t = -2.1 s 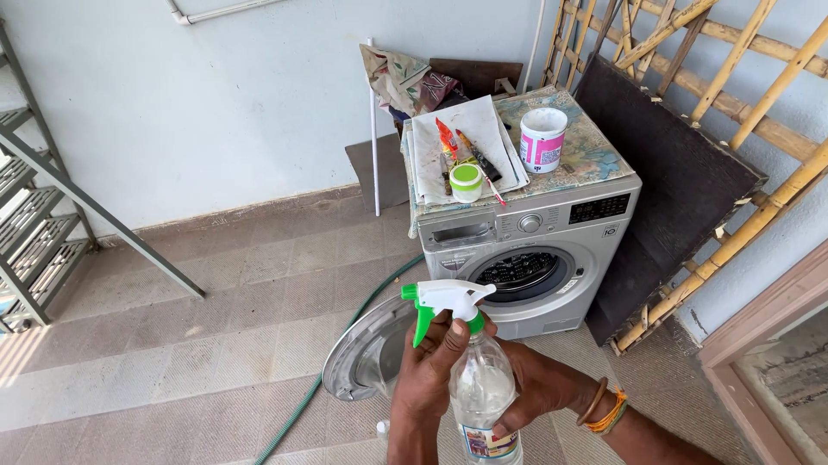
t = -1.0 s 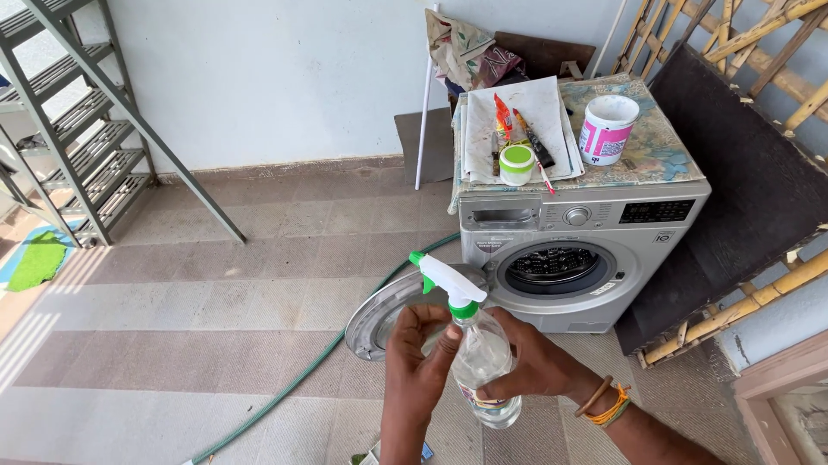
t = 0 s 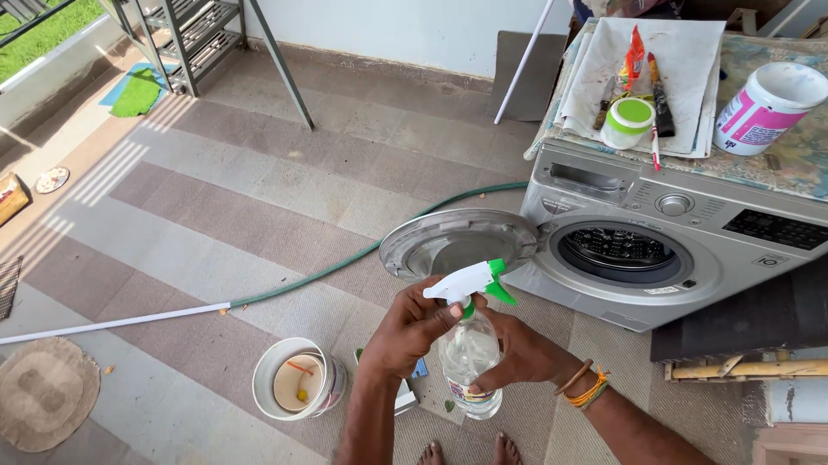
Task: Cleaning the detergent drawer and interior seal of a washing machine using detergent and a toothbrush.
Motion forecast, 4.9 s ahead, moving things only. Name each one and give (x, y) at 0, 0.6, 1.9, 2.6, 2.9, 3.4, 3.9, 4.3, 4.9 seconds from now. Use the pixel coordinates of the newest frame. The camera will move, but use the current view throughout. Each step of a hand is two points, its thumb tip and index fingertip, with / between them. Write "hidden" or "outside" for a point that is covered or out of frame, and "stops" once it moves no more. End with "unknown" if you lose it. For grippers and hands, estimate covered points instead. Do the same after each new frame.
clear spray bottle with green and white trigger: (470, 346) (408, 299) (431, 337) (424, 342) stops
small stained cream bucket: (299, 382) (299, 382) (302, 392) (307, 392) (308, 366) (335, 308) (397, 317) (468, 333) (485, 315)
orange toothbrush: (300, 368) (300, 368) (300, 368) (300, 365) (300, 364) (348, 347) (412, 324) (529, 344) (550, 347)
small yellow lemon: (303, 395) (303, 395) (303, 395) (303, 386) (313, 365) (365, 364) (436, 362) (516, 360) (526, 366)
left hand: (465, 312)/(471, 283) (415, 305)/(409, 287) (291, 386)/(280, 373) (288, 376)/(287, 379) (278, 369)/(276, 366) (320, 325)/(312, 327) (377, 332)/(369, 336) (444, 350)/(436, 353) (457, 324)/(449, 327)
right hand: (473, 389)/(458, 305) (398, 334)/(410, 303) (423, 343)/(439, 331) (435, 385)/(452, 392) (358, 367)/(363, 365) (338, 336)/(340, 321) (423, 331)/(429, 334) (510, 331)/(509, 348) (516, 339)/(523, 353)

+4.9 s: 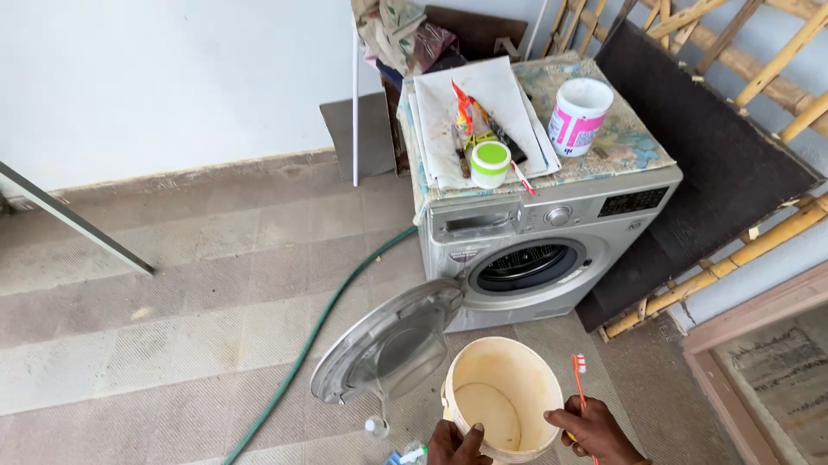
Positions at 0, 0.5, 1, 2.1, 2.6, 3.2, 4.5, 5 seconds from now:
small stained cream bucket: (501, 400) (474, 266) (391, 122) (413, 79) (430, 95) stops
orange toothbrush: (583, 403) (602, 278) (590, 117) (501, 61) (611, 110) (633, 100) (612, 86) (628, 56)
small yellow lemon: (571, 437) (573, 298) (567, 160) hidden hidden hidden (582, 131) (582, 131)
orange Tide detergent packet: (463, 108) (463, 108) (463, 108) (476, 97) (578, 146) (590, 136) (589, 126) (581, 139)
small clear plastic cup: hidden hidden (473, 114) (474, 104) (567, 144) (591, 139) (590, 126) hidden
white tub with pink label: (578, 118) (578, 118) (578, 118) (578, 118) (578, 118) (578, 118) (578, 118) (558, 113)
left hand: (476, 428)/(467, 434) (440, 295)/(438, 307) (373, 130)/(378, 148) (393, 66)/(396, 89) (416, 79)/(412, 103) (521, 138)/(513, 141) (571, 150)/(574, 147) (561, 161)/(559, 154)
right hand: (548, 414)/(561, 424) (548, 269)/(552, 288) (548, 155)/(545, 160) (492, 114)/(493, 121) (597, 165)/(594, 169) (612, 157)/(611, 164) (592, 149)/(585, 144) (581, 125)/(574, 91)

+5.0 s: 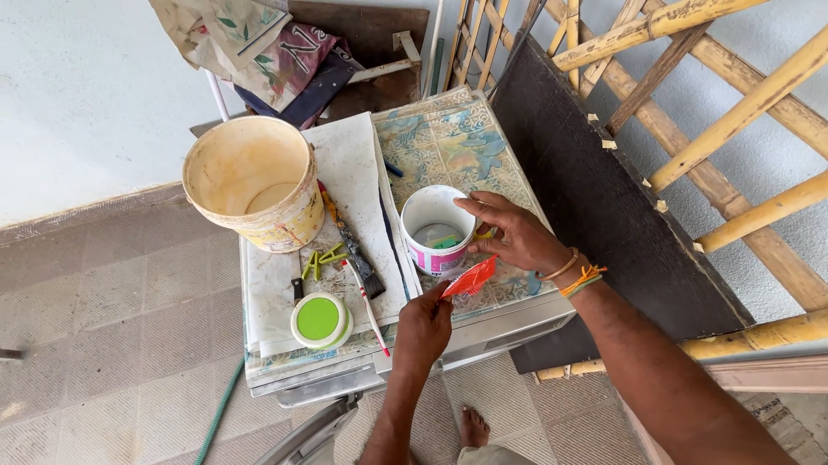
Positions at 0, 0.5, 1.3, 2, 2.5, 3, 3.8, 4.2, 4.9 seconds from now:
orange Tide detergent packet: (471, 278) (459, 273) (467, 260) (492, 271) (484, 257) (491, 268) (469, 255) (464, 255) (462, 253)
white tub with pink label: (437, 230) (438, 171) (434, 181) stops
left hand: (446, 300)/(447, 279) (439, 289)/(445, 282) (461, 312)/(443, 279) (436, 285)/(428, 266) (467, 245)/(472, 245) (504, 243)/(484, 211) (442, 266)/(437, 256) (436, 263)/(437, 258) (435, 265)/(435, 260)
right hand: (473, 248)/(460, 196) (462, 187)/(461, 170) (486, 254)/(474, 248) (504, 256)/(512, 263) (519, 243)/(508, 238) (509, 255)/(498, 256) (485, 258)/(481, 247) (477, 259)/(475, 250) (475, 256)/(473, 246)

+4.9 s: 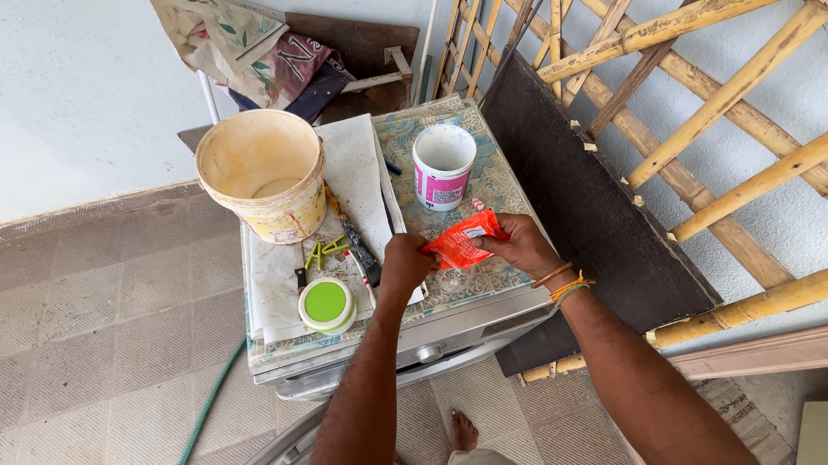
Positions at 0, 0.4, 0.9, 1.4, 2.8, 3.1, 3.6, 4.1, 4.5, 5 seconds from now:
orange Tide detergent packet: (464, 240) (467, 243) (468, 242) (469, 242) (476, 248) (406, 235) stops
small translucent jar of white powder: (330, 311) (330, 311) (330, 311) (330, 311) (330, 311) (330, 311) (330, 311) (360, 315) (370, 370) (369, 389)
green and white jar lid: (325, 302) (325, 302) (325, 302) (325, 302) (325, 302) (325, 302) (325, 302) (331, 300) (347, 345) (359, 350)
left hand: (438, 256)/(437, 252) (437, 255)/(438, 252) (438, 254)/(439, 252) (440, 255)/(441, 252) (456, 206)/(449, 223) (407, 193)/(400, 208) (378, 275)/(348, 240) (359, 324)/(345, 280) (378, 339)/(357, 312) (392, 349)/(366, 317)
right hand: (476, 244)/(474, 236) (476, 245)/(471, 236) (477, 241)/(476, 234) (481, 240)/(477, 234) (497, 248)/(477, 253) (457, 244)/(450, 234) (416, 271)/(410, 251) (398, 292)/(377, 289) (397, 338)/(372, 339) (395, 374)/(380, 324)

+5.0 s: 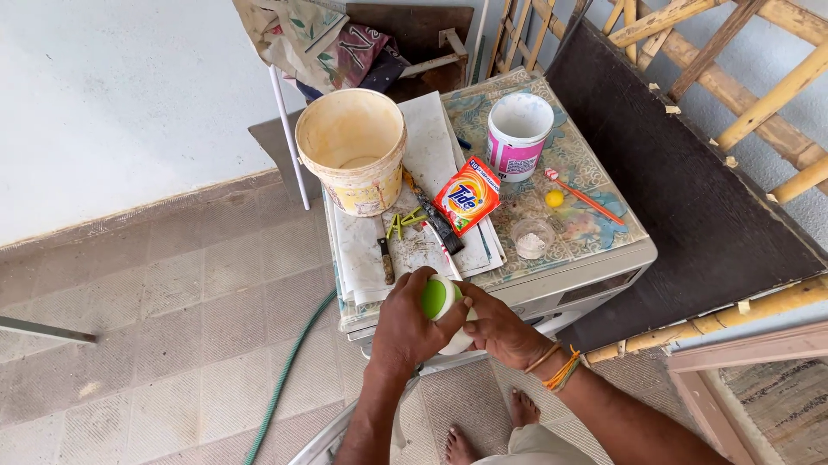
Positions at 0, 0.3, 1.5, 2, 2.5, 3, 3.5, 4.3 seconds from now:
small clear plastic cup: (532, 239) (532, 239) (532, 239) (532, 239) (527, 243) (543, 359) (547, 385) (524, 396)
small translucent jar of white powder: (453, 329) (460, 316) (491, 270) (481, 267) (485, 283) (524, 414) (552, 457) (507, 454)
green and white jar lid: (437, 298) (440, 286) (413, 262) (406, 265) stops
left hand: (464, 304)/(435, 276) (467, 292)/(433, 262) (421, 272)/(387, 247) (503, 307)/(452, 245) (503, 310)/(465, 257) (528, 434)/(483, 375) outside/(504, 423) outside/(489, 434)
right hand: (467, 329)/(446, 286) (453, 351)/(440, 280) (478, 302)/(505, 251) (513, 283)/(528, 240) (531, 266)/(534, 253) (554, 384)/(554, 368) (563, 408)/(561, 391) (536, 416)/(530, 399)

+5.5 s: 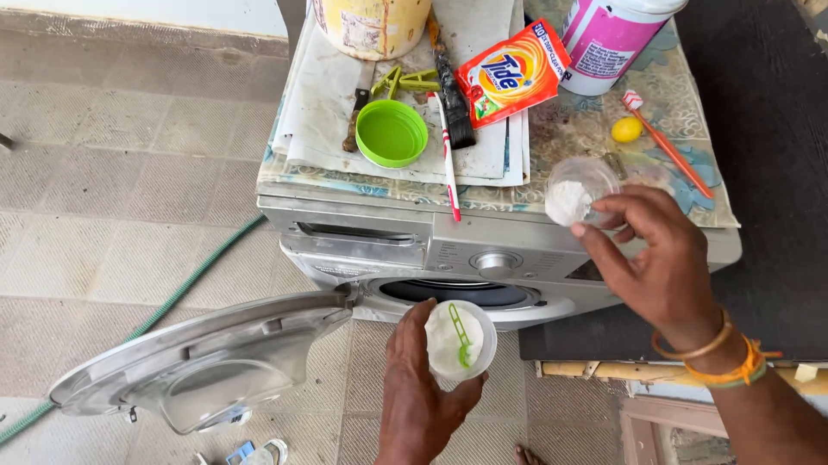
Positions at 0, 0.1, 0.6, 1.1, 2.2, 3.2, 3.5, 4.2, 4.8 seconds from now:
small clear plastic cup: (581, 192) (581, 181) (594, 174) hidden hidden hidden hidden hidden hidden
small translucent jar of white powder: (458, 341) (465, 347) (435, 416) (419, 386) (429, 330) (434, 323) (438, 318) (436, 323) (438, 330)
left hand: (484, 383)/(429, 298) (492, 386)/(436, 307) (459, 424)/(418, 367) (428, 402)/(408, 355) (421, 351)/(425, 308) (430, 344)/(420, 309) (435, 341)/(423, 309) (437, 345)/(429, 298) (436, 353)/(429, 311)
right hand: (581, 236)/(593, 211) (581, 220)/(595, 199) (462, 359)/(465, 330) (447, 312)/(448, 286) (455, 320)/(446, 303) (448, 323)/(454, 320) (448, 322)/(454, 310) (458, 324)/(451, 294) (461, 318)/(450, 292)

